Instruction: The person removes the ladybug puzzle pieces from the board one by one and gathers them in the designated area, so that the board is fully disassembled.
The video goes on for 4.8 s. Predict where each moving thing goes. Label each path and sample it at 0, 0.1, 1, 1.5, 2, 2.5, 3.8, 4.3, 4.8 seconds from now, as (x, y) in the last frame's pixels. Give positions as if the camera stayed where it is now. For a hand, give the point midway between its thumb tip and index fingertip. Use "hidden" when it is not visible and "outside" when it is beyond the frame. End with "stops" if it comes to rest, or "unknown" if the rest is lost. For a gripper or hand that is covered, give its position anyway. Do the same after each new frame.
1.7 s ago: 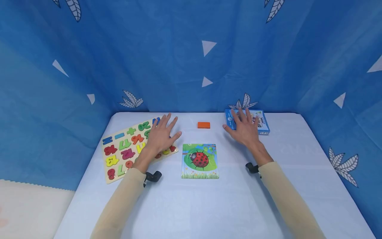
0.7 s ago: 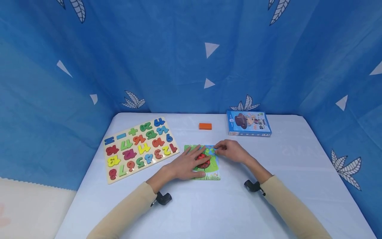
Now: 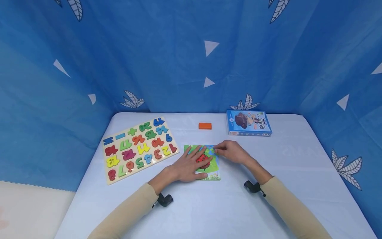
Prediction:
blue and green corner puzzle piece: (211, 151) (211, 151) (211, 151) (211, 151) (211, 151) (211, 151) (239, 150) (249, 152) (253, 151)
right hand: (214, 151) (215, 151) (216, 150) (216, 148) (215, 148) (213, 149) (243, 148) (252, 148) (257, 148)

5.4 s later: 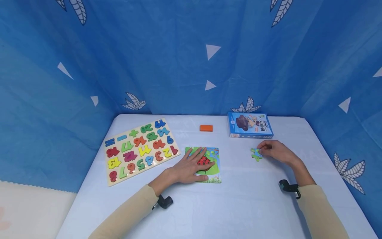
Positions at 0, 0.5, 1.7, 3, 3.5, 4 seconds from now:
right hand: (260, 151) (260, 151) (259, 150) (212, 157) (208, 156) (207, 154)

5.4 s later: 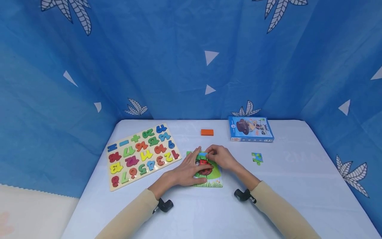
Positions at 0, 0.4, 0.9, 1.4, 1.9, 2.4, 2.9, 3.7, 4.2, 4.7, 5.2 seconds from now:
green, blue and red edge puzzle piece: (203, 156) (206, 155) (217, 156) (232, 155) (240, 155) (242, 155) stops
right hand: (206, 156) (211, 154) (221, 153) (236, 153) (245, 154) (247, 154) (248, 155) (247, 155) (225, 157) (206, 163) (200, 164)

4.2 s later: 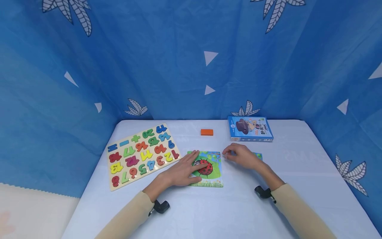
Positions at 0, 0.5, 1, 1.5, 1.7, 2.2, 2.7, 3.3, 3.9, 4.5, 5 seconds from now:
green corner puzzle piece with ladybug eyes: hidden (194, 157) (194, 157) (194, 157) (193, 158) (194, 158) (194, 158) (196, 157) (213, 153) (228, 155) (229, 155)
right hand: (225, 157) (206, 162) (199, 164) (198, 163) (198, 163) (197, 159) (196, 156) (198, 154) (216, 150) (230, 152) (232, 153)

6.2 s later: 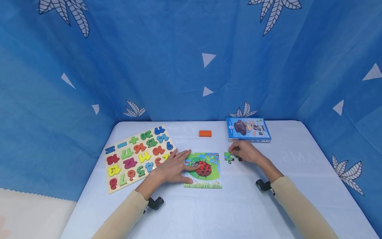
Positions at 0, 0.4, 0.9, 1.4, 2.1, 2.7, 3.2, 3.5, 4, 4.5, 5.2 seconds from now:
right hand: (231, 154) (232, 153) (233, 153) (232, 153) (233, 153) (230, 153) (216, 167) (214, 168) (215, 168) stops

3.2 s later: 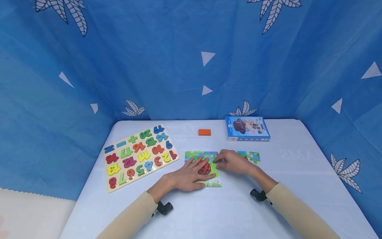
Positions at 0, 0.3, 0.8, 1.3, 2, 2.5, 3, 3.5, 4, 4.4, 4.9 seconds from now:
red and lime green puzzle piece: (212, 168) (212, 168) (212, 168) (212, 168) (213, 166) (225, 167) (246, 167) (259, 169) stops
right hand: (215, 166) (214, 167) (214, 167) (214, 166) (216, 165) (227, 166) (250, 164) (263, 167) (260, 168) stops

